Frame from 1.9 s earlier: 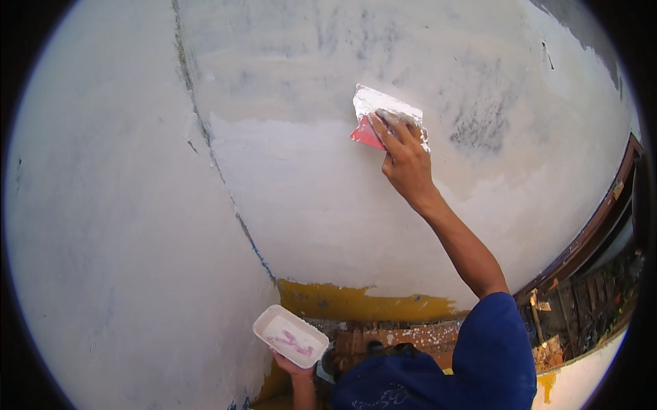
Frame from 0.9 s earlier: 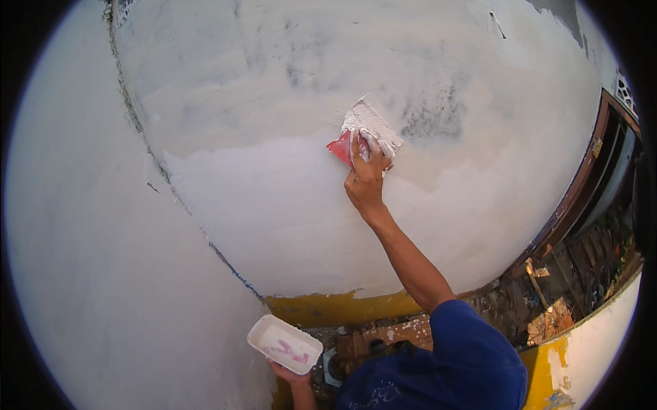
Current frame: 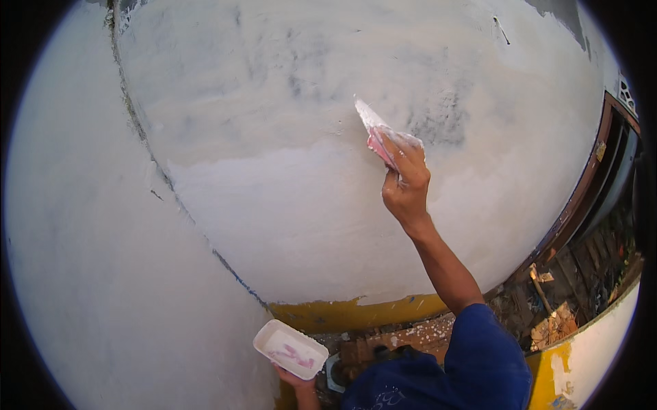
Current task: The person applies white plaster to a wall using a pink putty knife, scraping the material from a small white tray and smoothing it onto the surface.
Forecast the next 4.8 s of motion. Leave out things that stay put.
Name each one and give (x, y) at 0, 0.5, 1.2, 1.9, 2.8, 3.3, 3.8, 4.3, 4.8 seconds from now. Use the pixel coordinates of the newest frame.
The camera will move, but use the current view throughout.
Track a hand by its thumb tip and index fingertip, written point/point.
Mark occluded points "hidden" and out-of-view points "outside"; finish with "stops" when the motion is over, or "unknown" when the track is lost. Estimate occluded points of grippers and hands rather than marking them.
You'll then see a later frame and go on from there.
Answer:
pink putty knife: (385, 138) (335, 184) (428, 76) (336, 134) (320, 143) (315, 164) (405, 90) (369, 112) (399, 108)
left hand: (272, 365)/(276, 348) (274, 358)/(278, 343) (273, 367)/(277, 351) (272, 363)/(278, 347) (269, 364)/(274, 346) (269, 366)/(274, 348) (272, 358)/(280, 339) (279, 359)/(286, 339) (280, 359)/(286, 340)
right hand: (394, 164)/(379, 133) (352, 200)/(330, 176) (426, 114)/(415, 77) (341, 170)/(319, 145) (338, 168)/(306, 143) (337, 184)/(307, 163) (419, 113)/(402, 82) (393, 127)/(367, 104) (421, 125)/(399, 102)

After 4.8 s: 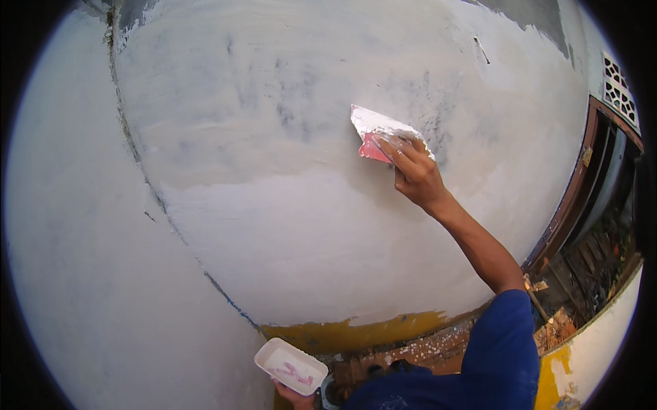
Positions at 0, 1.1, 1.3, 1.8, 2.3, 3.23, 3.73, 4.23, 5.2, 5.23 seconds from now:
pink putty knife: (385, 135) (363, 79) outside (368, 5) outside (233, 21) (251, 43) (265, 23) (264, 40) (269, 44)
right hand: (407, 151)/(385, 129) (388, 87)/(368, 66) (431, 21)/outside (375, 23)/(354, 1) (344, 6)/outside (255, 29)/(227, 24) (269, 64)/(235, 55) (279, 40)/(254, 25) (294, 52)/(260, 49) (298, 58)/(265, 55)

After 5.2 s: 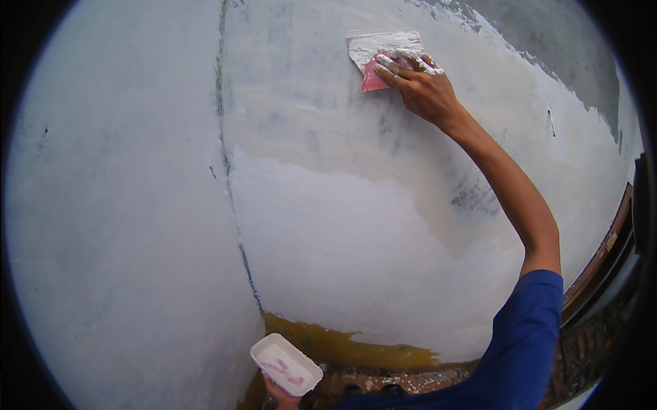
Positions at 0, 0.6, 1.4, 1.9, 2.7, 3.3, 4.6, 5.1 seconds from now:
pink putty knife: (384, 59) (361, 61) (396, 12) (439, 43) (481, 64) (455, 45) (436, 128) (494, 119)
right hand: (404, 81)/(378, 68) (375, 81)/(355, 66) (412, 25)/(396, 8) (446, 61)/(435, 40) (481, 78)/(477, 59) (456, 60)/(451, 40) (446, 154)/(432, 136) (500, 138)/(496, 116)

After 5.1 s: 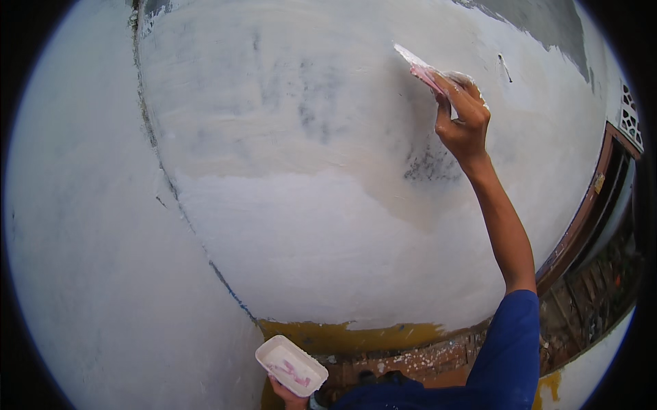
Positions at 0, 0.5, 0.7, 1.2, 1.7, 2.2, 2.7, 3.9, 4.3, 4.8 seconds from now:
pink putty knife: (429, 76) (330, 135) (453, 53) (392, 129) (403, 167) (446, 115) (475, 38) (466, 34) (361, 165) (379, 9)
small white plaster tray: (292, 366) (299, 363) (298, 363) (299, 359) (301, 359) (306, 354) (296, 352) (301, 349) (306, 359) (302, 362)
left hand: (266, 376)/(275, 360) (271, 371)/(283, 356) (272, 373)/(283, 357) (273, 366)/(284, 350) (277, 365)/(295, 350) (283, 360)/(300, 349) (275, 357)/(288, 344) (277, 355)/(291, 340) (283, 364)/(297, 353) (278, 367)/(292, 354)
right hand: (442, 95)/(429, 72) (352, 154)/(325, 141) (458, 70)/(452, 43) (408, 147)/(393, 132) (426, 177)/(405, 166) (456, 142)/(442, 116) (482, 53)/(472, 36) (475, 53)/(470, 33) (380, 178)/(360, 172) (402, 25)/(380, 10)

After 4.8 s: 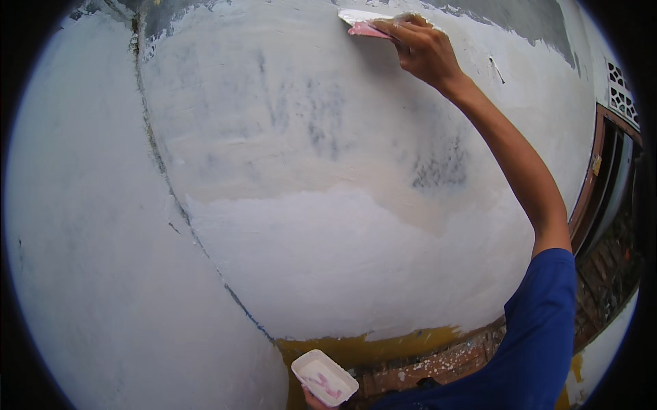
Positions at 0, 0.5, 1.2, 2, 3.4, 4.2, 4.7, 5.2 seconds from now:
pink putty knife: (374, 24) outside hidden hidden hidden (162, 65) (141, 62) (186, 190)
small white plaster tray: (324, 377) (328, 370) (327, 372) (324, 377) (312, 382) (312, 386) (305, 392) (304, 395)
left hand: (301, 384)/(314, 371) (304, 379)/(317, 364) (305, 382)/(316, 363) (302, 387)/(309, 371) (290, 394)/(296, 378) (291, 401)/(298, 382) (285, 405)/(290, 388) (285, 406)/(290, 388)
right hand: (396, 38)/(375, 25) outside outside outside (202, 27)/(194, 29) (184, 63)/(169, 66) (167, 51)/(149, 54) (202, 195)/(193, 192)

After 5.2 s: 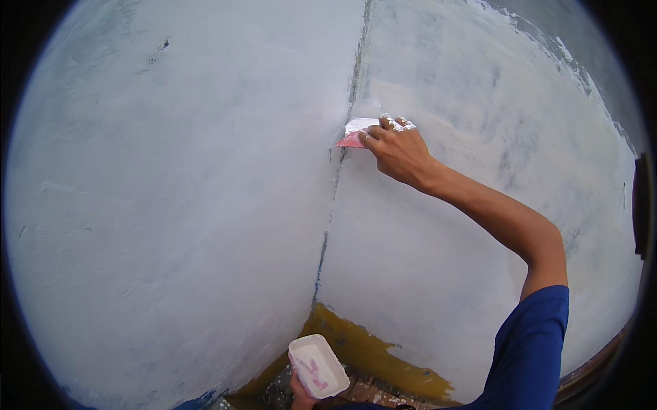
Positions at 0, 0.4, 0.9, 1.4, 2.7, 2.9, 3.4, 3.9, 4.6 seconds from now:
pink putty knife: (365, 132) (367, 146) (371, 147) (409, 91) (424, 19) (442, 27) (416, 35) (371, 146) (393, 111)
right hand: (380, 146)/(371, 138) (385, 154)/(369, 146) (376, 161)/(370, 152) (421, 108)/(400, 91) (445, 36)/(436, 25) (458, 43)/(445, 31) (438, 53)/(424, 40) (381, 168)/(368, 154) (406, 125)/(398, 118)

